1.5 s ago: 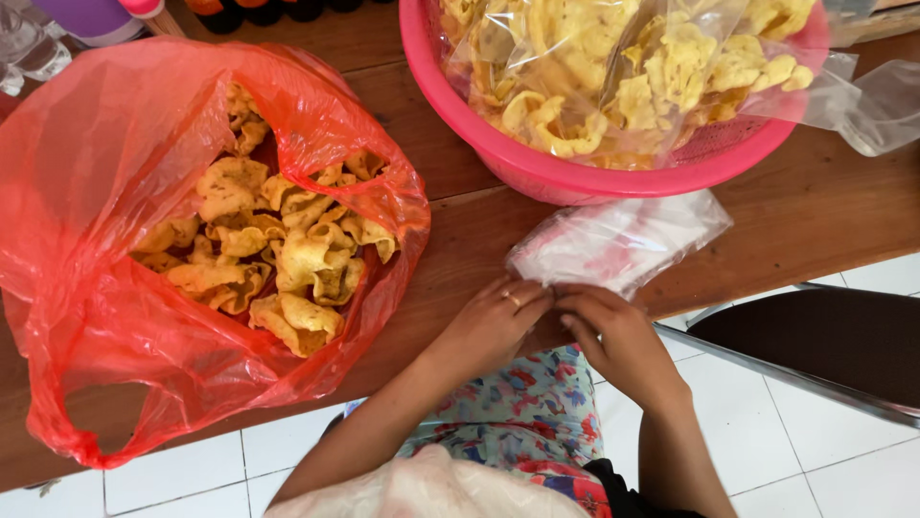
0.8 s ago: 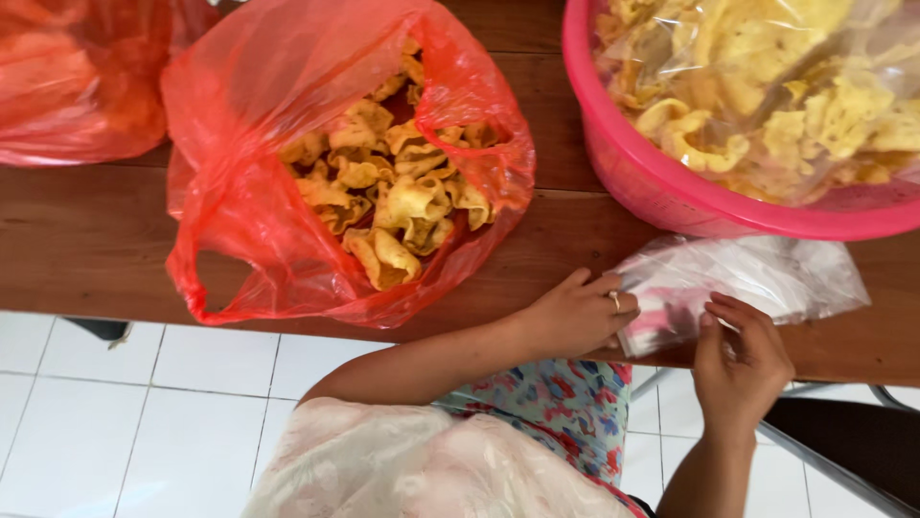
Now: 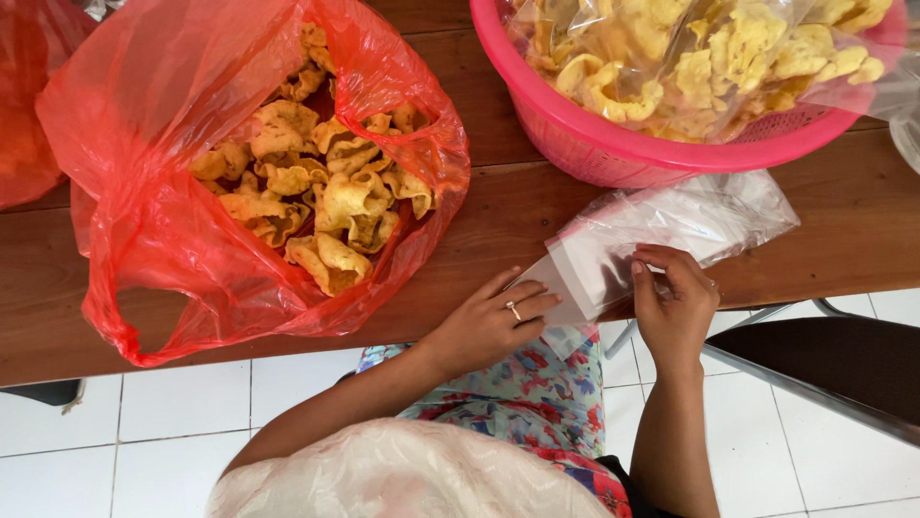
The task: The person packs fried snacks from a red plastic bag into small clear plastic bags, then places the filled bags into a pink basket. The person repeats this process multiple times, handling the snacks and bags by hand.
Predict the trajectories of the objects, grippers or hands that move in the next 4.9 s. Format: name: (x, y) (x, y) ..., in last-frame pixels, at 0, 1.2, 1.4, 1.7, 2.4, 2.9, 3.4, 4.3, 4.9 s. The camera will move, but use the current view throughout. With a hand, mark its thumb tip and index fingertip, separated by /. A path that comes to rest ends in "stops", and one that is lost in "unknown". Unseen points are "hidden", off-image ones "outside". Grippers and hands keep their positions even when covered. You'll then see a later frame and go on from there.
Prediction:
small clear plastic bag: (558, 295) (502, 246) (498, 247) (499, 247) (476, 240) (450, 243) (413, 267) (339, 333) (286, 314)
left hand: (529, 334)/(538, 324) (482, 231)/(499, 217) (480, 232)/(496, 220) (483, 236)/(496, 227) (458, 233)/(462, 232) (431, 240)/(431, 223) (407, 308)/(383, 230) (300, 366)/(348, 278) (215, 353)/(327, 269)
right hand: (638, 259)/(639, 253) (506, 230)/(513, 211) (505, 233)/(512, 215) (500, 242)/(507, 220) (502, 277)/(494, 258) (478, 295)/(472, 275) (436, 319)/(442, 296) (268, 161)/(266, 145) (348, 112)/(319, 96)

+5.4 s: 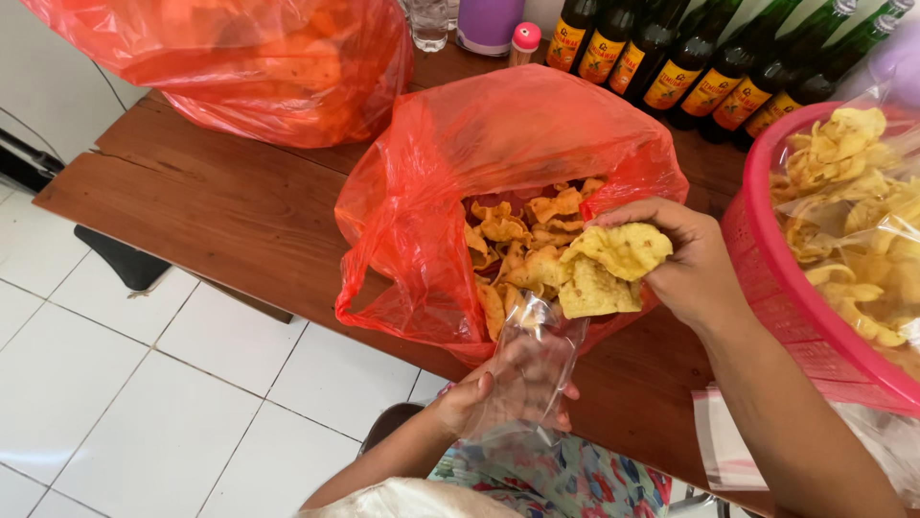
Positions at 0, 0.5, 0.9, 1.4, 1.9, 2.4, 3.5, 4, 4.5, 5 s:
small clear plastic bag: (529, 374) (551, 392) (553, 382) (553, 376) (556, 397) (552, 419) (562, 410) (546, 424) (556, 421) (577, 444)
large folded yellow fried chip: (611, 268) (598, 293) (605, 288) (605, 291) (595, 337) (567, 364) (569, 346) (565, 358) (574, 361) (594, 368)
left hand: (481, 376)/(562, 344) (509, 384)/(583, 355) (511, 381)/(589, 353) (513, 377)/(586, 344) (522, 385)/(582, 340) (534, 381)/(584, 355) (548, 363)/(541, 314) (538, 343)/(547, 330) (547, 353)/(549, 346) (565, 386)/(572, 360)
right hand: (617, 259)/(605, 228) (624, 283)/(620, 249) (632, 279)/(644, 256) (625, 285)/(644, 262) (610, 326)/(604, 296) (623, 347)/(573, 311) (598, 371)/(607, 360) (584, 396)/(595, 390) (582, 392)/(589, 385) (619, 402)/(631, 399)

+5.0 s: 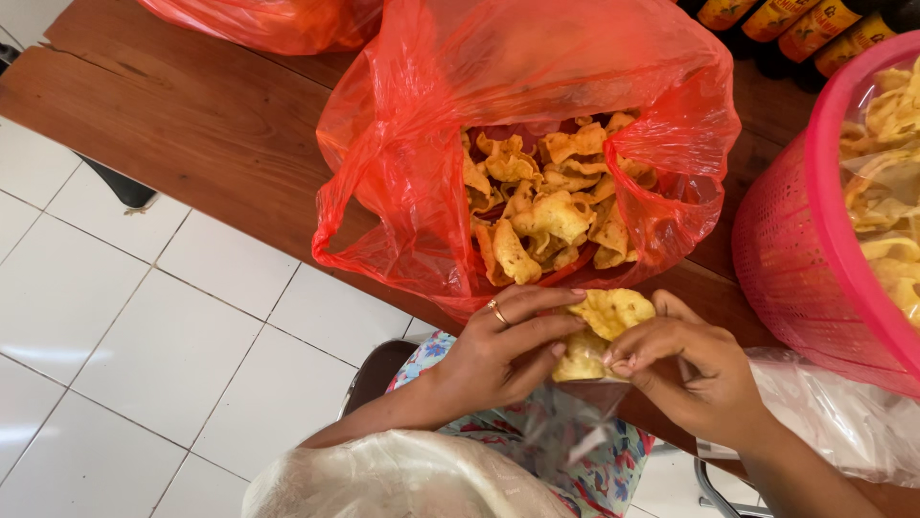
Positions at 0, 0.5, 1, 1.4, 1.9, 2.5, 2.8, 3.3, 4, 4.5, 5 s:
small clear plastic bag: (572, 410) (603, 426) (625, 449) (626, 457) (630, 461) (579, 403) (578, 394) (571, 389) (616, 324) (602, 353) (588, 350)
large folded yellow fried chip: (599, 331) (604, 343) (603, 382) (611, 399) (625, 423) (598, 369) (600, 349) (594, 355) (615, 291) (599, 322) (586, 316)
left hand: (565, 349)/(577, 323) (569, 365)/(571, 353) (567, 385)/(554, 368) (563, 395)/(549, 376) (579, 399)/(571, 384) (578, 315)/(568, 312) (572, 292)/(564, 291) (585, 293)/(571, 291) (593, 350)/(590, 249) (584, 350)/(608, 281) (592, 342)/(580, 278)
right hand: (623, 368)/(637, 367) (622, 377)/(638, 375) (626, 401)/(655, 401) (645, 377)/(636, 339) (655, 379)/(625, 364) (642, 347)/(641, 332) (648, 355)/(655, 344) (655, 348)/(661, 342) (650, 314)/(652, 296) (641, 340)/(641, 326) (629, 336)/(639, 340)

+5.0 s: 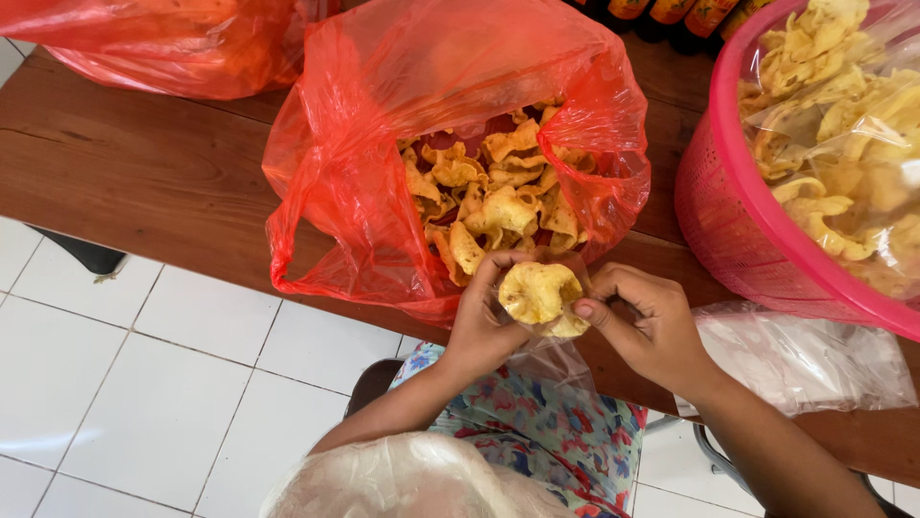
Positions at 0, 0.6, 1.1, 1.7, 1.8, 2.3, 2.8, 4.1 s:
small clear plastic bag: (549, 328) (542, 312) (559, 321) (583, 335) (589, 343) (613, 374) (590, 357) (588, 360)
large folded yellow fried chip: (542, 296) (523, 275) (525, 282) (549, 303) (561, 312) (599, 333) (582, 319) (578, 374)
left hand: (552, 320)/(531, 262) (525, 303)/(480, 236) (505, 262)/(497, 259) (527, 272)/(523, 265) (536, 286)/(538, 277) (570, 319)/(563, 285) (569, 319)/(559, 311) (657, 333)/(662, 286)
right hand: (583, 308)/(594, 310) (570, 335)/(586, 337) (593, 329)/(604, 336) (619, 324)/(627, 326) (621, 331)/(623, 324) (631, 345)/(639, 364) (613, 354)/(616, 346) (633, 367)/(620, 340)

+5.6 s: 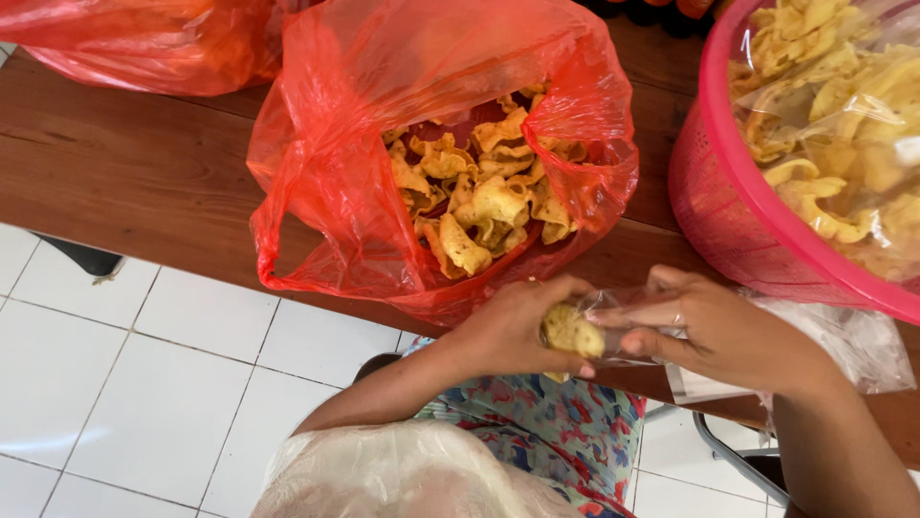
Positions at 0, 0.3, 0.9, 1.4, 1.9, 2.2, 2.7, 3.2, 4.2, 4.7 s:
small clear plastic bag: (604, 331) (580, 336) (417, 221) (391, 161) (374, 168) (387, 165) (457, 194) (489, 202) (514, 211) (504, 211)
large folded yellow fried chip: (571, 335) (548, 342) (404, 268) (380, 212) (363, 210) (372, 205) (423, 228) (448, 238) (477, 238) (479, 251)
narrow yellow fried chip: hidden hidden hidden hidden hidden (490, 124) (542, 63) (552, 123) (515, 191) (481, 198)
open red plastic bag of fried snacks: (443, 151) (443, 151) (433, 136) (439, 104) (431, 136) stops
left hand: (585, 372)/(587, 296) (563, 368)/(568, 318) (387, 253)/(393, 206) (354, 196)/(325, 140) (352, 201)/(350, 159) (391, 215)/(372, 174) (443, 252)/(418, 177) (470, 259)/(451, 185) (513, 258)/(486, 181) (497, 246)/(483, 180)
right hand: (631, 352)/(597, 313) (601, 327)/(568, 303) (490, 51)/(497, 38) (462, 56)/(457, 52) (476, 70)/(468, 57) (509, 97)/(497, 86) (583, 42)/(570, 7) (596, 122)/(584, 87) (562, 158)/(563, 153) (542, 170)/(507, 144)

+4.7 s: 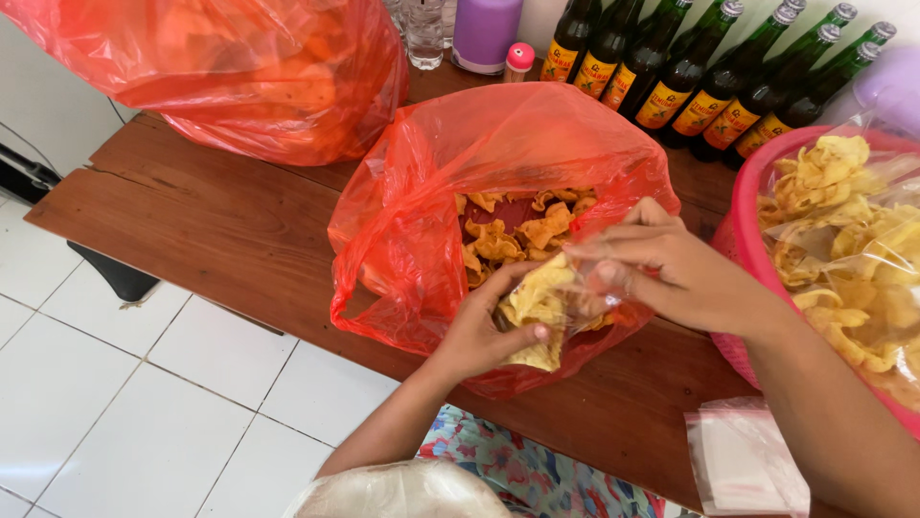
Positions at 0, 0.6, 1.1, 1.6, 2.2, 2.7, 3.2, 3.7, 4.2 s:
small clear plastic bag: (561, 302) (456, 248) (452, 205) (438, 199) (444, 200) (466, 263) (538, 321) (544, 317) (545, 310)
large folded yellow fried chip: (530, 334) (444, 288) (437, 258) (426, 250) (431, 252) (440, 302) (487, 352) (495, 351) (497, 332)
narrow yellow fried chip: (540, 288) (429, 239) (428, 197) (411, 190) (420, 195) (456, 246) (527, 306) (528, 309) (539, 302)
small crinkled yellow fried chip: hidden hidden hidden hidden hidden (571, 224) (601, 295) (597, 280) (632, 244)
open red plastic bag of fried snacks: (503, 235) (504, 225) (512, 217) (502, 227) stops
left hand: (550, 332)/(540, 270) (440, 279)/(428, 225) (437, 243)/(429, 189) (418, 233)/(413, 181) (426, 236)/(420, 188) (439, 278)/(452, 238) (497, 348)/(513, 285) (510, 357)/(524, 286) (512, 347)/(516, 271)
right hand: (603, 274)/(572, 246) (579, 157)/(576, 146) (508, 147)/(512, 128) (542, 122)/(534, 99) (512, 197)/(506, 183) (603, 219)/(579, 197) (639, 281)/(593, 272) (643, 268)/(611, 258) (685, 242)/(649, 225)

